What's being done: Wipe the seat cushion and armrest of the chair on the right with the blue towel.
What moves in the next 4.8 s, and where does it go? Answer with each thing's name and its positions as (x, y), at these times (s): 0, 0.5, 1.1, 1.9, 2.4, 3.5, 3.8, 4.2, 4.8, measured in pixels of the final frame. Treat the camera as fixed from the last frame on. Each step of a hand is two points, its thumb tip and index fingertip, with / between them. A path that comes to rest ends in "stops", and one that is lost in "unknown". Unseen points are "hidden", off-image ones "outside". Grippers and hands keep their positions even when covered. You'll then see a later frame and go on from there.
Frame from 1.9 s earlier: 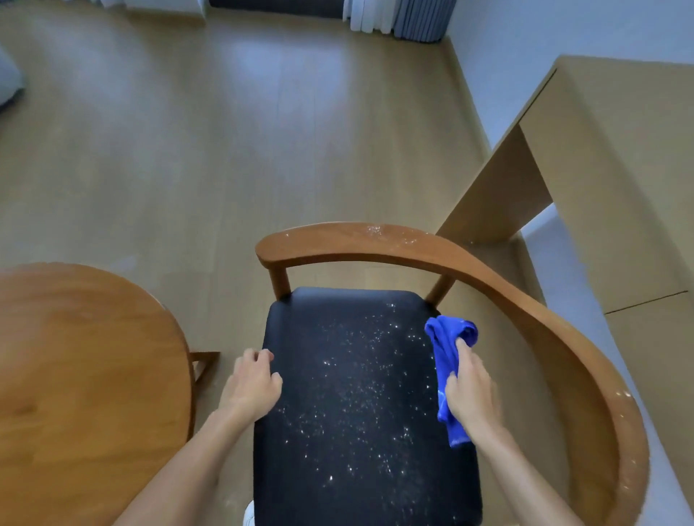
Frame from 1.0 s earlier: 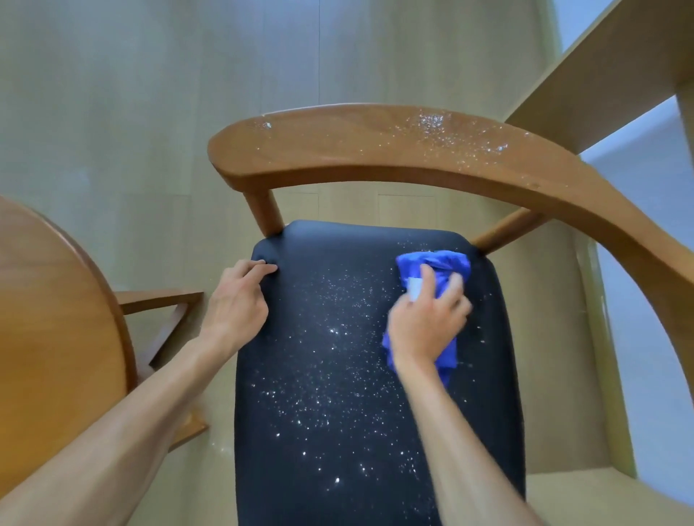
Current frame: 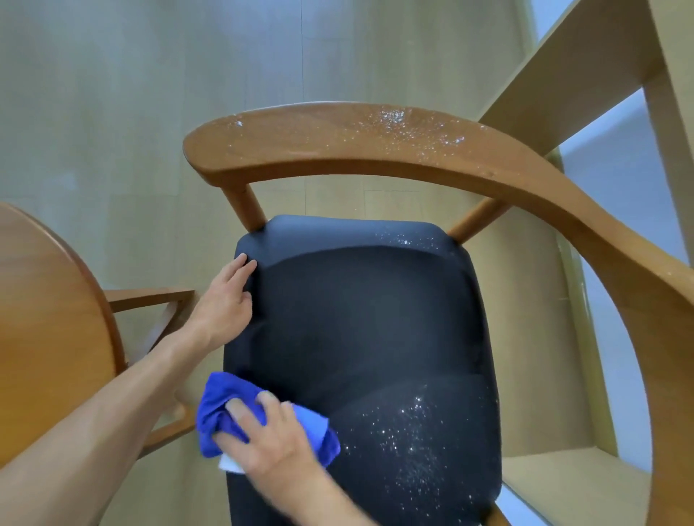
blue towel: (260, 423) (384, 381) (493, 400) (452, 275) (246, 297) (331, 315) (332, 330) (334, 332) (349, 265)
left hand: (240, 288)/(251, 257) (271, 319)/(275, 276) (285, 354)/(292, 313) (308, 424)/(301, 351) (299, 399)/(309, 353) (352, 337)/(337, 293) (292, 316)/(302, 293) (291, 302)/(292, 297) (270, 248)/(282, 241)
right hand: (261, 412)/(245, 425) (376, 372)/(381, 357) (502, 381)/(508, 357) (457, 269)/(446, 238) (233, 312)/(206, 301) (410, 345)/(415, 318) (370, 314)/(375, 292) (319, 285)/(333, 271) (425, 260)/(394, 249)

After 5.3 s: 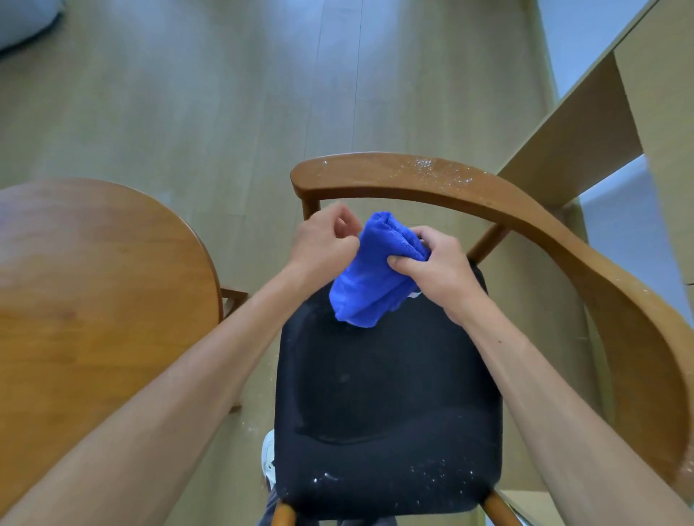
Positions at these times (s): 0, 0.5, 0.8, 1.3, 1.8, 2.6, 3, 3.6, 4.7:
blue towel: (375, 271) (357, 309) (359, 304) (393, 322) (294, 359) (327, 343) (319, 395) (329, 432) (333, 395)
left hand: (346, 244)/(362, 231) (345, 298)/(330, 275) (374, 303)/(358, 267) (401, 326)/(410, 321) (301, 347)/(299, 330) (348, 333)/(347, 329) (333, 400)/(353, 378) (340, 424)/(357, 428) (303, 337)/(315, 317)
right hand: (392, 260)/(391, 244) (406, 270)/(411, 249) (437, 323)/(445, 300) (427, 332)/(443, 309) (427, 330)/(444, 307) (426, 330)/(443, 305) (427, 330)/(444, 306) (427, 330)/(442, 306) (312, 399)/(320, 359)

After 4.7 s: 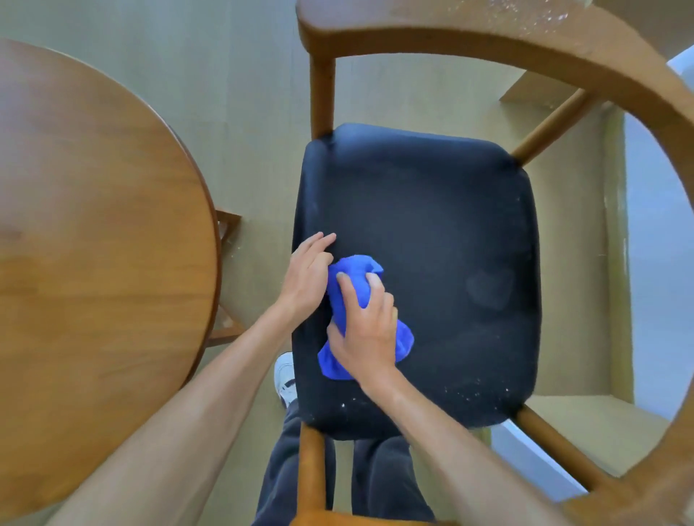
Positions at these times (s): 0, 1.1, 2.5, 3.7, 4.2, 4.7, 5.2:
blue towel: (360, 320) (535, 315) (526, 299) (403, 255) (511, 193) (393, 155) (545, 239)
left hand: (321, 255)/(333, 233) (354, 316)/(346, 269) (362, 279)/(356, 232) (383, 278)/(364, 216) stops
right hand: (336, 325)/(342, 281) (531, 317)/(511, 296) (518, 291)/(531, 263) (394, 273)/(388, 237) (524, 179)/(549, 159) (383, 158)/(372, 118) (551, 237)/(568, 211)

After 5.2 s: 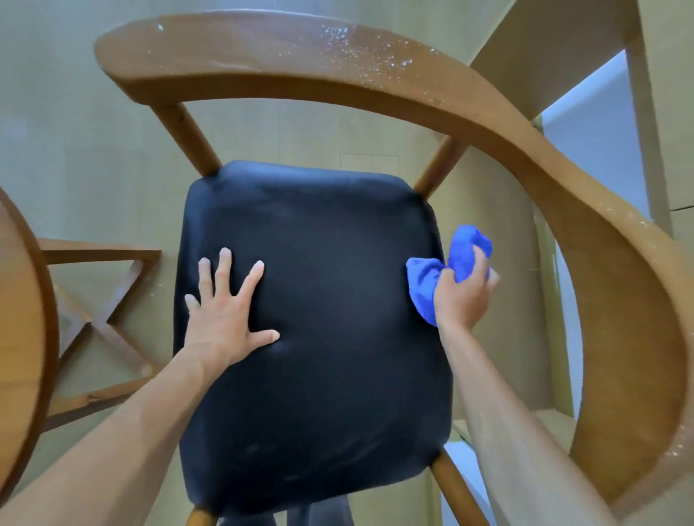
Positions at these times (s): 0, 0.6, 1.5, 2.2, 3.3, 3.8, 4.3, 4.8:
blue towel: (448, 275) (267, 477) (301, 434) (431, 336) (331, 280) (340, 274) (347, 278) (327, 245)
left hand: (279, 332)/(256, 259) (255, 358)/(251, 299) (227, 363)/(249, 308) (209, 366)/(238, 319) (232, 297)/(238, 274) (253, 267)/(255, 246) (322, 236)/(326, 208) (246, 222)/(234, 224)
right hand: (452, 274)/(468, 246) (302, 517)/(257, 508) (284, 444)/(308, 404) (431, 319)/(446, 299) (306, 202)/(357, 193) (387, 218)/(370, 213) (396, 241)/(371, 212) (396, 233)/(379, 228)

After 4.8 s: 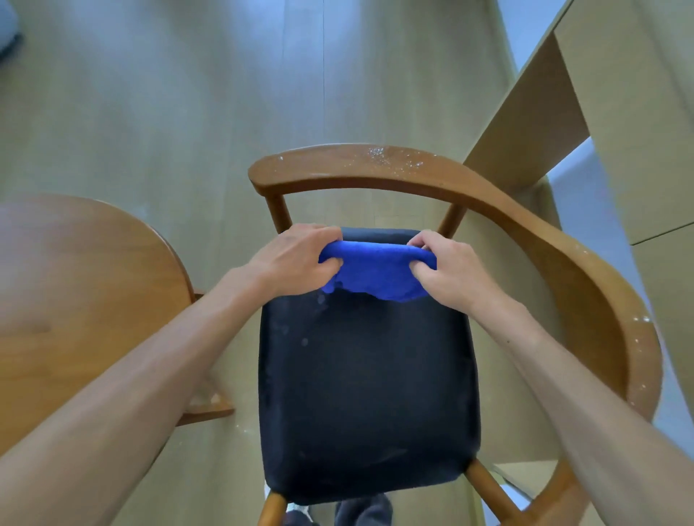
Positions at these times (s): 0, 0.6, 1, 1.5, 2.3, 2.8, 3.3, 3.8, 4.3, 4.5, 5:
blue towel: (377, 269) (376, 272) (369, 326) (359, 307) (324, 300) (364, 310) (283, 383) (312, 264) (290, 268) (267, 292) (366, 335)
left hand: (333, 257)/(326, 258) (340, 289)/(374, 277) (370, 315)/(366, 295) (370, 312)/(358, 275) (321, 302)/(339, 286) (368, 317)/(386, 306) (292, 392)/(297, 359) (322, 255)/(319, 241) (294, 264)/(300, 248) (272, 284)/(268, 271) (340, 303)/(343, 287)
right hand: (418, 262)/(407, 259) (364, 277)/(377, 244) (392, 279)/(371, 259) (408, 322)/(415, 297) (401, 329)/(415, 304) (402, 329)/(416, 303) (401, 329)/(416, 303) (401, 328)/(415, 303) (401, 329)/(414, 302) (399, 327)/(413, 301) (383, 313)/(393, 288)

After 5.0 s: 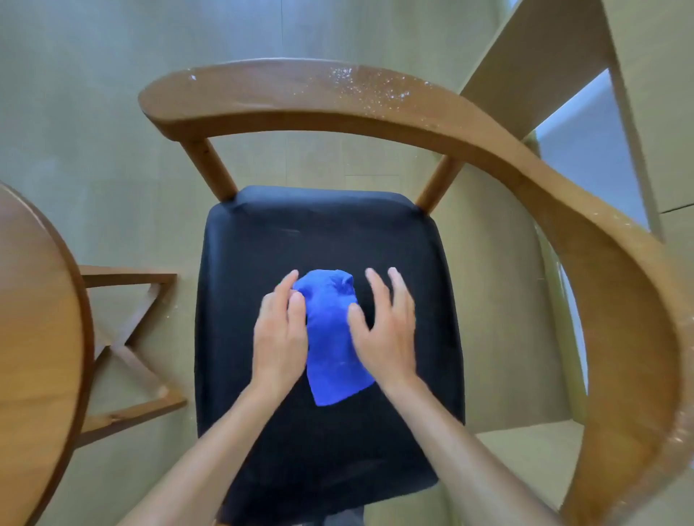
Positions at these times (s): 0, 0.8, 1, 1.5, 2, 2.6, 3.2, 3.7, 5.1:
blue towel: (332, 334) (388, 351) (265, 406) (328, 382) (348, 419) (393, 411) (430, 440) outside outside
left hand: (296, 294)/(300, 270) (268, 329)/(265, 283) (233, 320)/(256, 283) (222, 330)/(250, 294) (206, 367)/(235, 328) (214, 379)/(235, 341) (208, 390)/(231, 350) (301, 505)/(325, 444) outside
right hand: (353, 304)/(367, 270) (382, 335)/(379, 299) (244, 426)/(211, 410) (314, 377)/(291, 349) (356, 434)/(325, 459) (408, 428)/(373, 454) (417, 427)/(395, 350) outside/(620, 498) outside

